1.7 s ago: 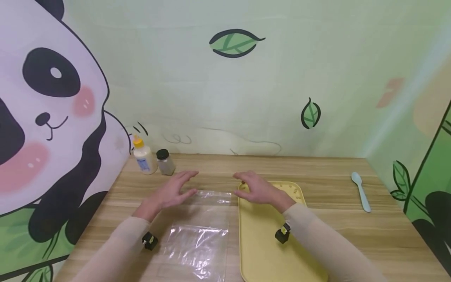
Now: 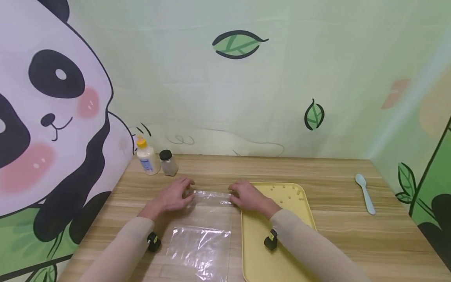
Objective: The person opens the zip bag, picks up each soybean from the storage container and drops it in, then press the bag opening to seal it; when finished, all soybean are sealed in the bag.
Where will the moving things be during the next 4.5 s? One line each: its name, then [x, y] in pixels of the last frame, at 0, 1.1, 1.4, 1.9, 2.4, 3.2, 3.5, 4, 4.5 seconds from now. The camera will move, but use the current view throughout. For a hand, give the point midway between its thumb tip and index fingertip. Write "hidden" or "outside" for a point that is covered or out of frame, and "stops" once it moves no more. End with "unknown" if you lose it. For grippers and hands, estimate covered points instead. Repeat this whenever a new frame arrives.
left hand: [194, 187] [192, 192] [192, 193] [192, 193] [190, 194] [187, 194] stops

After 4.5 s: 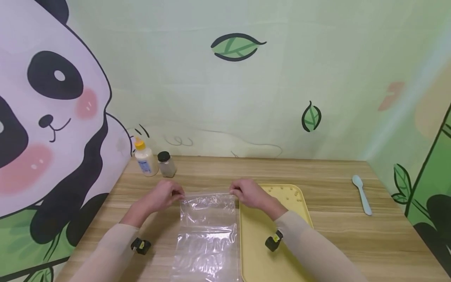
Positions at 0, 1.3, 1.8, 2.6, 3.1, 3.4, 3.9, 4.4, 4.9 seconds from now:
clear plastic zip bag: [207, 237] [210, 226] [211, 221] [220, 215] [226, 213] [231, 209] [238, 207] stops
left hand: [185, 193] [185, 185] [186, 182] [194, 177] [199, 174] [203, 172] [209, 171] [211, 171] [213, 171]
right hand: [228, 189] [234, 181] [238, 178] [249, 173] [256, 171] [261, 170] [267, 168] [262, 168] [249, 169]

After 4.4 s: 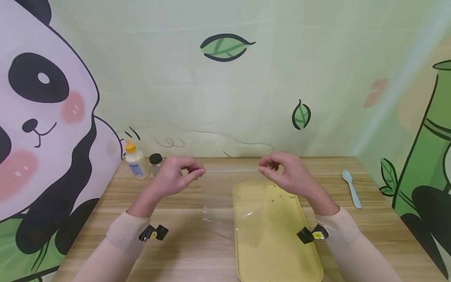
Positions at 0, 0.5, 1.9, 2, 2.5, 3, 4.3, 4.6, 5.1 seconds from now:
clear plastic zip bag: [233, 204] [231, 204] [228, 210] [227, 210] [228, 211] [234, 213] stops
left hand: [204, 171] [206, 172] [205, 175] [205, 175] [205, 176] [210, 173] [230, 179] stops
right hand: [255, 167] [242, 168] [235, 174] [235, 175] stops

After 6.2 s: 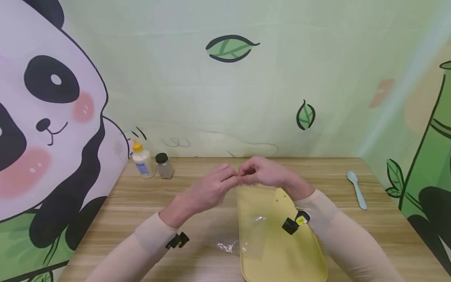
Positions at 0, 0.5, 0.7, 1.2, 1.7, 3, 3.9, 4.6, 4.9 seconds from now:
clear plastic zip bag: [239, 218] [243, 208] [242, 210] [235, 208] [232, 205] [224, 213] [214, 216] [213, 218] [210, 219]
left hand: [236, 181] [235, 195] [230, 201] [229, 209] [227, 207] [212, 179] [204, 182] [199, 184] [197, 185]
right hand: [237, 178] [240, 166] [237, 165] [229, 164] [229, 167] [227, 171] [233, 169] [258, 178] [263, 183]

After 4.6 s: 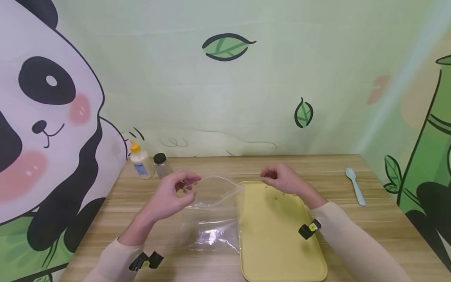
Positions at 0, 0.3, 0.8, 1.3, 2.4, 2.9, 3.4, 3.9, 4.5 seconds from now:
small yellow soybean: [276, 198] [276, 198] [276, 198] [276, 196] [276, 197] [269, 188] [256, 183] [240, 184] [226, 185]
right hand: [257, 176] [262, 181] [267, 187] [270, 192] [270, 194] [264, 187] [252, 183] [237, 184] [225, 186]

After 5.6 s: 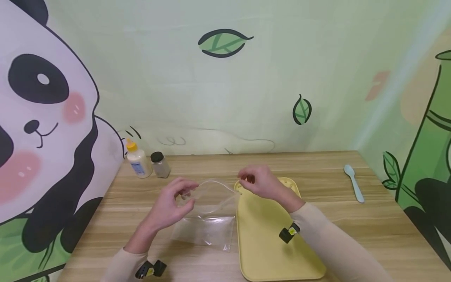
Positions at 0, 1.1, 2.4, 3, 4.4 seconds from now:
small yellow soybean: [242, 193] [242, 193] [242, 193] [245, 190] [233, 176]
right hand: [236, 178] [239, 188] [238, 190] [242, 189] [231, 176]

